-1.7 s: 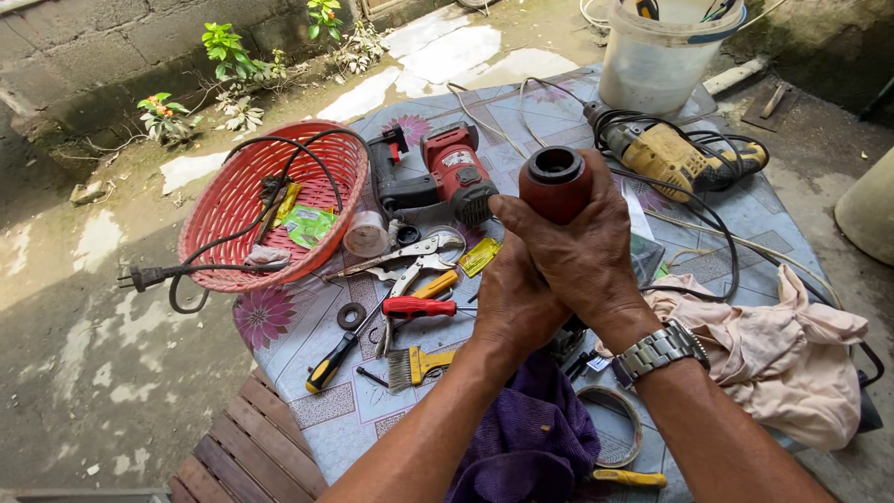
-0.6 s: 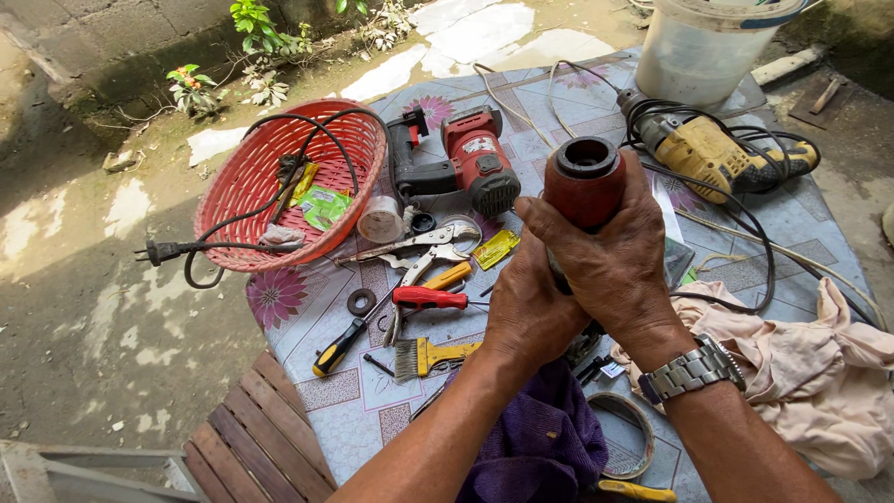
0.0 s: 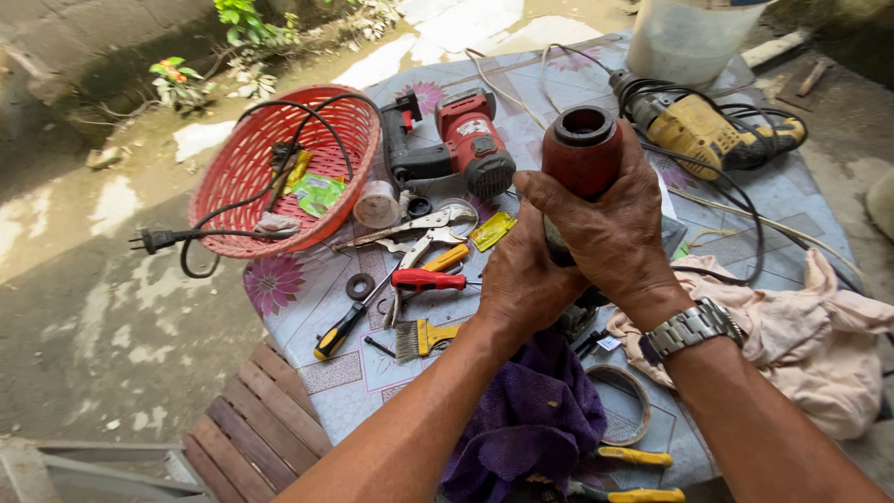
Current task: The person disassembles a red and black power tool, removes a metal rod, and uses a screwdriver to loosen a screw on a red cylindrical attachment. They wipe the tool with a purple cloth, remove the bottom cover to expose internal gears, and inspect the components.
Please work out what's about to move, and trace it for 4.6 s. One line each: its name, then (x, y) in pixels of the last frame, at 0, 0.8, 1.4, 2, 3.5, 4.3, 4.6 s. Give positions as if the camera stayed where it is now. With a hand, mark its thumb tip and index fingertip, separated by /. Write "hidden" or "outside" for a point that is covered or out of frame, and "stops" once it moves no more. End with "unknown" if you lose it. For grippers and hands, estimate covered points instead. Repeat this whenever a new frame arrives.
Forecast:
red and black power tool body: (465, 142) (465, 142) (465, 142) (465, 142) (469, 150) (485, 91) (419, 53)
metal gearbox with red cylindrical chuck: (581, 165) (573, 180) (574, 181) (567, 208) (556, 153) (550, 162) (550, 162)
left hand: (611, 262)/(556, 191) (601, 252)/(576, 194) (609, 267)/(577, 192) (490, 215)/(498, 202) (436, 157)/(454, 162) (446, 91)/(456, 96) (355, 71)/(374, 73)
right hand: (518, 186)/(561, 146) (514, 201)/(549, 156) (530, 205)/(545, 170) (539, 214)/(542, 187) (614, 202)/(593, 154) (586, 66)/(573, 83) outside

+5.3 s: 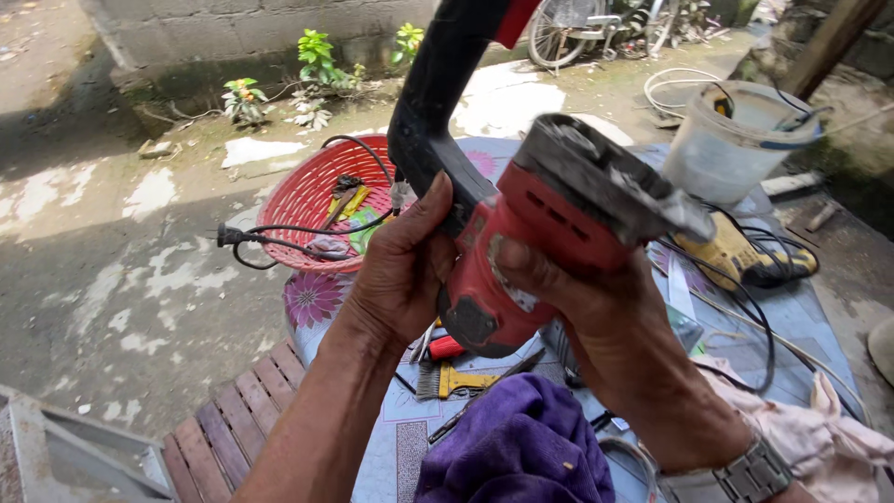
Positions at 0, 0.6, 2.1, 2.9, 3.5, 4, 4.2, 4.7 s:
red and black power tool body: (524, 231) (782, 442) (711, 464) (452, 276) (447, 287) (450, 329) (458, 319) (454, 297)
purple cloth: (517, 444) (517, 444) (601, 445) (418, 327) (426, 324) (468, 272) (462, 272) (435, 278)
left hand: (440, 176)/(474, 183) (636, 383)/(656, 349) (614, 499)/(626, 416) (393, 227)/(381, 227) (409, 263)/(399, 249) (436, 224)/(426, 202) (440, 223)/(427, 210) (411, 207)/(419, 209)
right hand: (513, 262)/(518, 205) outside/(818, 379) (720, 483)/(715, 427) (435, 246)/(439, 241) (431, 256)/(439, 253) (445, 276)/(457, 258) (446, 282)/(459, 264) (434, 294)/(450, 270)

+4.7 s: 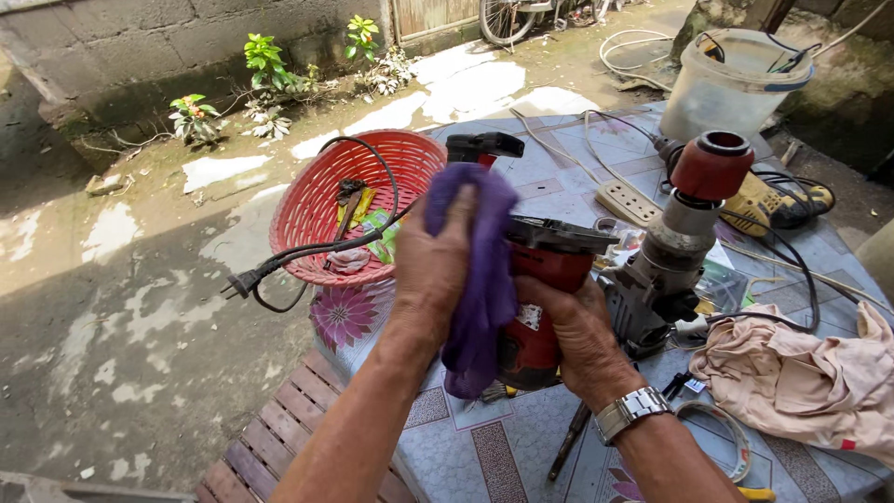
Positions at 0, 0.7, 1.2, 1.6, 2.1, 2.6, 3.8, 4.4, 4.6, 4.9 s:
red and black power tool body: (535, 286) (561, 290) (531, 299) (535, 294) (538, 287) (529, 273) (536, 260) (550, 257) stops
purple cloth: (478, 272) (528, 290) (460, 306) (438, 286) (429, 278) (441, 306) (478, 349) (498, 321) (469, 351) (458, 389)
left hand: (470, 196)/(471, 198) (512, 234)/(505, 218) (436, 245)/(404, 237) (418, 183)/(393, 186) (441, 176)/(434, 203) (398, 219)/(426, 226) (474, 265)/(452, 275) (531, 240)/(503, 234) (493, 281)/(486, 283) (448, 289)/(458, 324)
right hand: (514, 288)/(514, 259) (527, 281)/(523, 270) (519, 280)/(514, 263) (534, 273)/(519, 264) (542, 262)/(521, 255) (539, 244)/(525, 236) (546, 228)/(539, 229) (543, 231)/(527, 227) (548, 233)/(538, 231) (566, 211)/(554, 212)

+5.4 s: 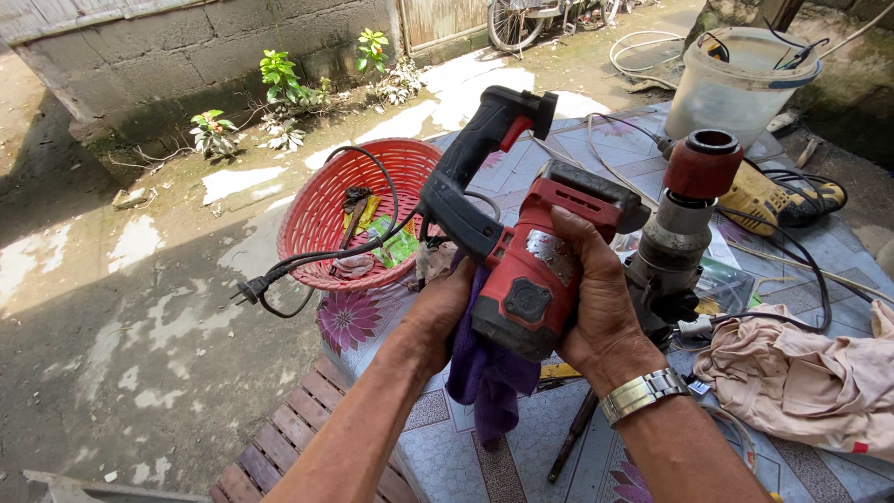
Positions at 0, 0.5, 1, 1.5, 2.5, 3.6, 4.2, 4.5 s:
red and black power tool body: (541, 251) (532, 255) (543, 246) (525, 205) (476, 165) (460, 123) (475, 122) (471, 101)
purple cloth: (489, 366) (510, 370) (542, 365) (531, 345) (567, 181) (575, 175) (616, 173) (560, 188)
left hand: (480, 243)/(508, 263) (451, 277)/(459, 238) (504, 271)/(500, 230) (511, 238)/(479, 223) (492, 214)/(463, 197) (504, 206)/(494, 171) (513, 173)/(477, 158) (504, 154)/(480, 156)
right hand: (562, 212)/(539, 211) (545, 213)/(533, 214) (553, 199)/(531, 198) (597, 167)/(544, 196) (583, 126)/(571, 125) (648, 112)/(583, 109) (593, 159)/(631, 128) (482, 230)/(550, 192)

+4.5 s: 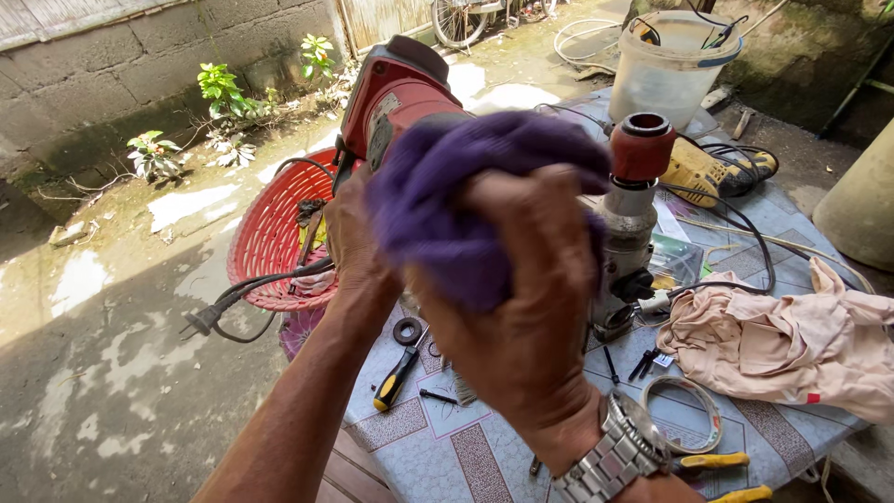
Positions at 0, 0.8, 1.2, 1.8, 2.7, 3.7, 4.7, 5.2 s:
red and black power tool body: (394, 112) (422, 178) (415, 164) (371, 150) (366, 162) (361, 175) (370, 220) (351, 213)
purple cloth: (468, 196) (497, 154) (482, 221) (440, 298) (468, 327) (451, 335) (424, 392) (512, 412)
left hand: (433, 161)/(413, 165) (456, 211)/(387, 216) (450, 232)/(426, 191) (434, 238)/(417, 196) (422, 237)/(413, 221) (407, 239)/(419, 223) (402, 268)/(419, 269) (370, 265)/(379, 271)
right hand: (400, 246)/(455, 202) (469, 100)/(500, 91) (522, 154)/(498, 170) (485, 208)/(483, 216) (501, 234)/(515, 263) (433, 227)/(428, 134) (496, 259)/(483, 193) (539, 342)/(534, 339)

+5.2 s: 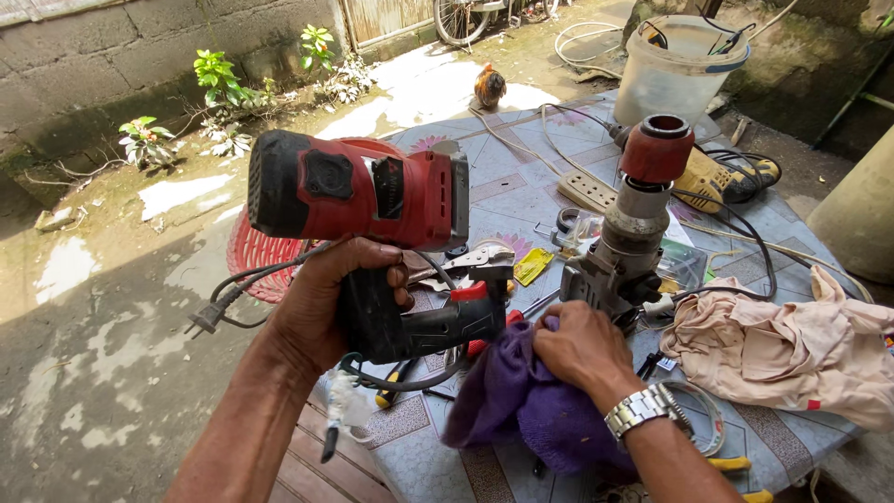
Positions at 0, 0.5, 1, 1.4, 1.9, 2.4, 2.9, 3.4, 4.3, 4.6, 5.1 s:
red and black power tool body: (366, 196) (362, 209) (350, 202) (357, 226) (391, 236) (431, 243) (435, 257) (433, 274) (430, 282) stops
purple cloth: (531, 398) (481, 424) stops
left hand: (383, 249)/(391, 256) (363, 237)/(374, 257) (352, 221)/(359, 231) (351, 244)/(371, 246) (412, 256)/(469, 227) (499, 304)/(568, 381) (368, 225)/(367, 258) (370, 250)/(382, 255) (397, 219)/(398, 238) (404, 262)/(395, 237) (419, 251)/(399, 240)
right hand: (543, 335)/(537, 332) (523, 314)/(520, 311) (454, 333)/(452, 320) (459, 251)/(424, 253) (519, 247)/(486, 230) (530, 246)/(476, 239) (523, 224)/(444, 229) (512, 219)/(453, 252) (502, 216)/(419, 227) stops

